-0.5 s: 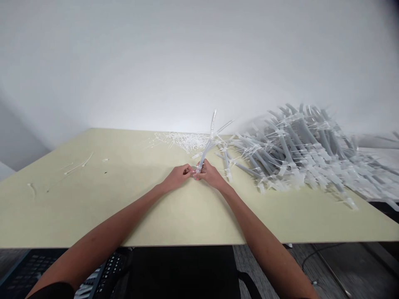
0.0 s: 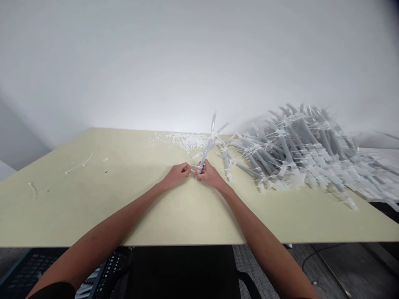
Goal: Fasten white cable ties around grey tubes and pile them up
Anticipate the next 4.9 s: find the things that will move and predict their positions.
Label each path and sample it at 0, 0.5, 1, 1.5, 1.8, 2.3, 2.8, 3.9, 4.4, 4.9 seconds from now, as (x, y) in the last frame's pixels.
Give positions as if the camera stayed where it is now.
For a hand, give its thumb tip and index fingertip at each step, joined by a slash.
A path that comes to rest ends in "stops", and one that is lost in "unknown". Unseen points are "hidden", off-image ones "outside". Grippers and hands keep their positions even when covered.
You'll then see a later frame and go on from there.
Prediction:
right hand: (197, 176)/(199, 166) (197, 174)/(199, 167) (195, 174)/(198, 168) (196, 173)/(197, 168) (198, 169)/(196, 168) (196, 169)/(196, 168) (195, 176)/(198, 169) (199, 167)/(197, 164) stops

